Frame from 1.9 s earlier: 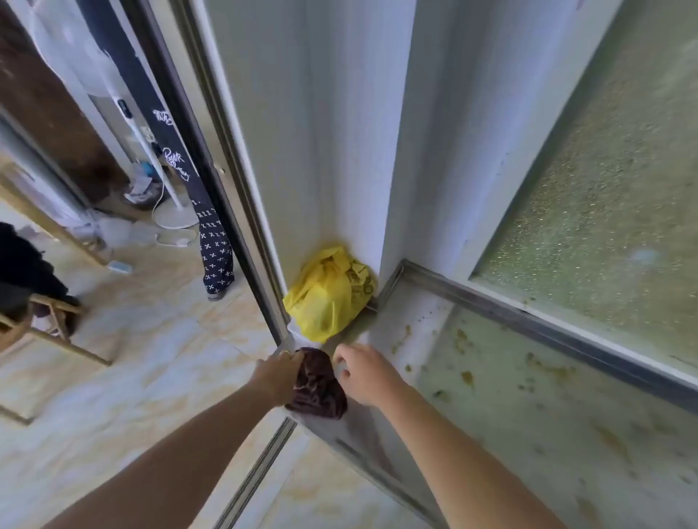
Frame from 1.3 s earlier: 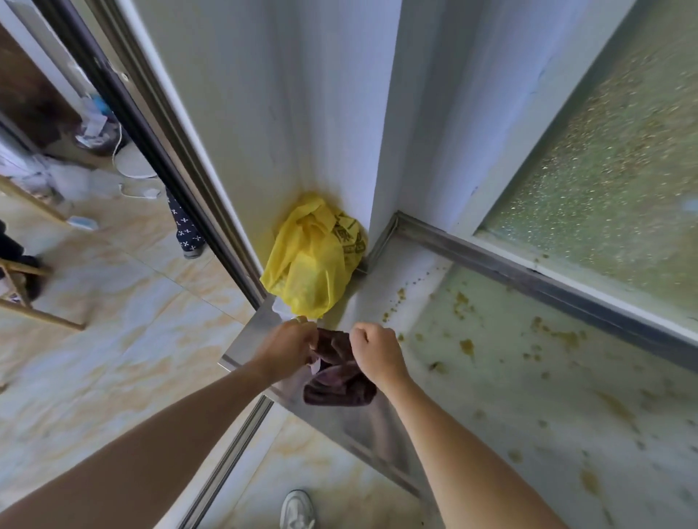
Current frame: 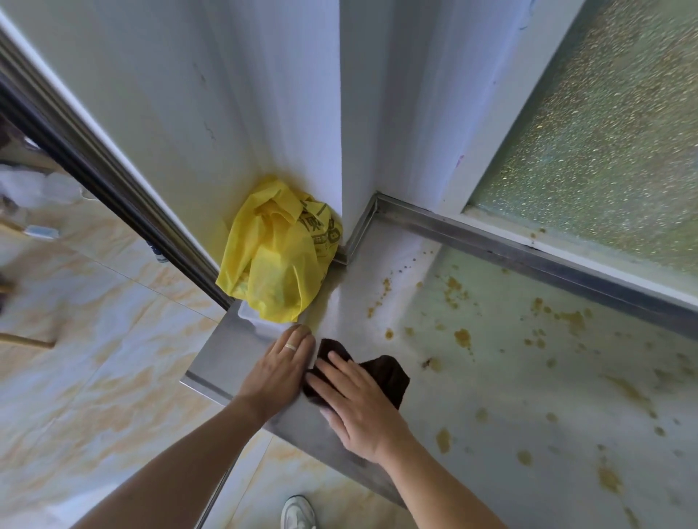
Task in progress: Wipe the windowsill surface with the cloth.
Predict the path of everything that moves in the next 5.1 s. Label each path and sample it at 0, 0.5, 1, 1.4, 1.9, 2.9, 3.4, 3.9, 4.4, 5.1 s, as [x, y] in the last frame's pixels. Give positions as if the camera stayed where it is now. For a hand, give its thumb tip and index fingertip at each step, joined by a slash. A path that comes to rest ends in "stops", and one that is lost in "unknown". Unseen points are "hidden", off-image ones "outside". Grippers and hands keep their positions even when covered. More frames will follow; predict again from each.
dark brown cleaning cloth: [362, 374] [375, 302] [453, 322] [380, 366] [420, 344] [440, 378] [394, 424] [501, 431] [453, 393] [444, 412]
left hand: [302, 358]/[310, 338] [297, 357]/[308, 336] [298, 365]/[307, 342] [315, 360]/[317, 347] [312, 358]/[313, 346] [314, 372]/[312, 353] [311, 379]/[314, 358] [350, 377]/[357, 367] [362, 376]/[365, 360] [363, 377]/[365, 361]
right hand: [323, 403]/[311, 372] [338, 302]/[342, 277] [448, 335]/[450, 314] [338, 373]/[345, 343] [406, 342]/[408, 318] [423, 365]/[424, 344] [364, 405]/[369, 392] [491, 419]/[497, 405] [420, 379]/[428, 348] [424, 382]/[424, 371]

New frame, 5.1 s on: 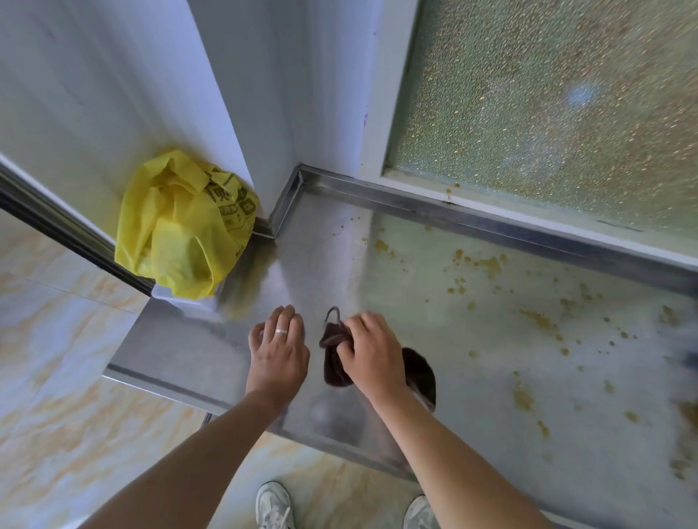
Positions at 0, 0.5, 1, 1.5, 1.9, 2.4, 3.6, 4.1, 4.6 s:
dark brown cleaning cloth: [374, 363] [356, 333] [341, 273] [355, 262] [343, 257] [344, 231] [323, 210] [413, 247] [378, 255]
left hand: [296, 343]/[298, 328] [284, 304]/[283, 295] [287, 309]/[285, 296] [291, 280]/[287, 275] [298, 263]/[298, 248] [302, 259]/[298, 250] [301, 261]/[296, 249] [322, 257]/[305, 236] [357, 299]/[310, 229]
right hand: [353, 338]/[354, 329] [326, 339]/[329, 304] [319, 276]/[324, 247] [346, 255]/[352, 235] [315, 252]/[318, 229] [327, 223]/[327, 208] [311, 202]/[318, 191] [406, 240]/[415, 225] [357, 253]/[365, 231]

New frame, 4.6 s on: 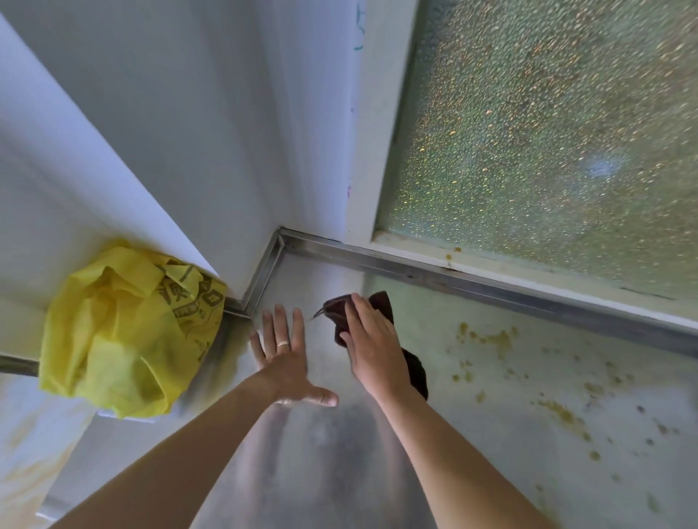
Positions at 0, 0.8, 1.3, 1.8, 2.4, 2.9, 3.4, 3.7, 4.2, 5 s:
dark brown cleaning cloth: [371, 333] [437, 355] [433, 328] [411, 389] [492, 361] [457, 286] [430, 307] [452, 296] [423, 306] [459, 297]
left hand: [345, 399]/[290, 308] [370, 410]/[307, 315] [369, 406]/[308, 314] [367, 390]/[349, 328] [399, 393]/[355, 322] [419, 386]/[361, 305] stops
right hand: [346, 332]/[354, 303] [420, 353]/[432, 328] [410, 322]/[429, 295] [388, 394]/[394, 356] [484, 357]/[499, 336] [457, 272]/[470, 260] [427, 306]/[429, 284] [445, 285]/[455, 278] [421, 296]/[414, 282] [465, 285]/[472, 270]

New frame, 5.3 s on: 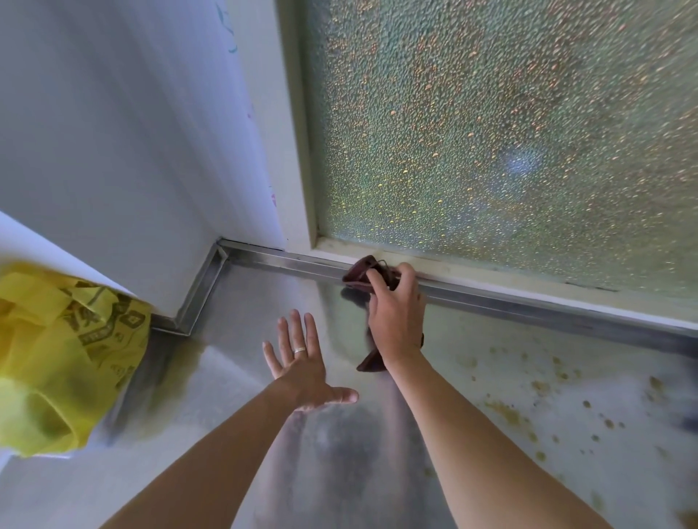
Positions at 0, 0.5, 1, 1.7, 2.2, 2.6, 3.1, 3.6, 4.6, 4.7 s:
dark brown cleaning cloth: [378, 300] [403, 314] [350, 302] [351, 331] [357, 330] [447, 330] [405, 367] [442, 335] [413, 446] [415, 465]
left hand: [365, 394]/[304, 314] [365, 396]/[303, 315] [364, 395]/[302, 316] [365, 398]/[302, 317] [361, 391]/[302, 314] [367, 393]/[306, 315] [339, 425]/[337, 393] [352, 394]/[345, 371] [350, 470]/[352, 449] [358, 500]/[360, 472]
right hand: [382, 295]/[377, 275] [411, 306]/[421, 284] [349, 301]/[346, 283] [373, 296]/[370, 295] [338, 345]/[343, 313] [442, 340]/[445, 314] [398, 391]/[393, 362] [435, 340]/[435, 316] [389, 479]/[394, 437] [388, 504]/[394, 456]

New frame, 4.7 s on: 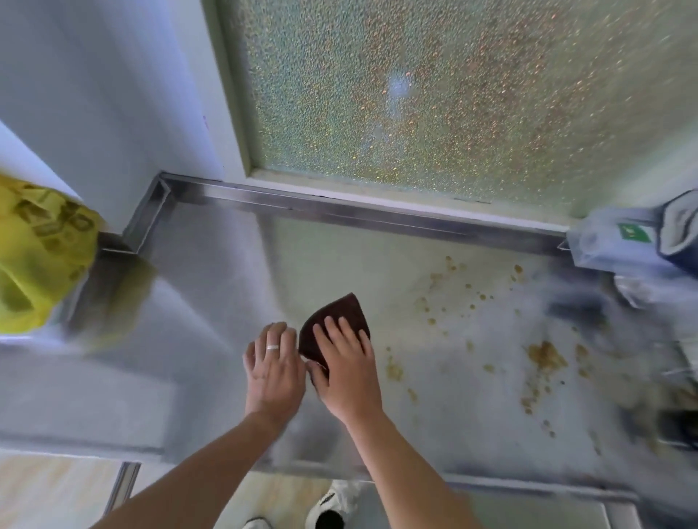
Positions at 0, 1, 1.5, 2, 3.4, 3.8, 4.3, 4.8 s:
dark brown cleaning cloth: [335, 329] [419, 319] [423, 354] [413, 341] [427, 322] [426, 310] [419, 248] [439, 266]
left hand: [290, 359]/[292, 342] [315, 367]/[306, 350] [338, 373]/[332, 359] [361, 335]/[357, 310] [370, 323]/[363, 302] [373, 294]/[372, 274] stops
right hand: [314, 357]/[319, 327] [410, 335]/[412, 314] [414, 379]/[412, 354] [402, 353]/[407, 325] [417, 328]/[423, 309] [416, 318]/[420, 294] [411, 252]/[414, 237] [430, 273]/[438, 254]

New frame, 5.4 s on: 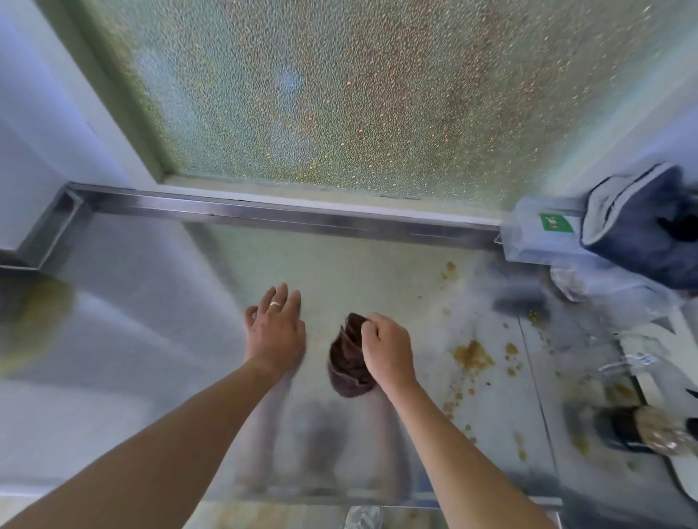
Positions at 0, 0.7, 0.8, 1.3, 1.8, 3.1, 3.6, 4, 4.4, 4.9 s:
dark brown cleaning cloth: [352, 358] [355, 322] [352, 322] [362, 309] [344, 311] [414, 268] [418, 274] [425, 266] [426, 306] [439, 265]
left hand: [293, 317]/[296, 296] [297, 324]/[297, 298] [298, 325]/[297, 297] [300, 325]/[294, 297] [298, 322]/[298, 302] [355, 300]/[351, 274] [355, 299]/[350, 272] [355, 301]/[351, 274] [373, 299]/[380, 287] [374, 298]/[380, 285]
right hand: [374, 323]/[374, 339] [355, 309]/[368, 306] [344, 318]/[357, 301] [328, 313]/[339, 285] [315, 319]/[309, 290] [397, 266]/[400, 254] [405, 265]/[408, 260] [414, 261]/[415, 256] [413, 306]/[413, 299] [425, 258]/[426, 254]

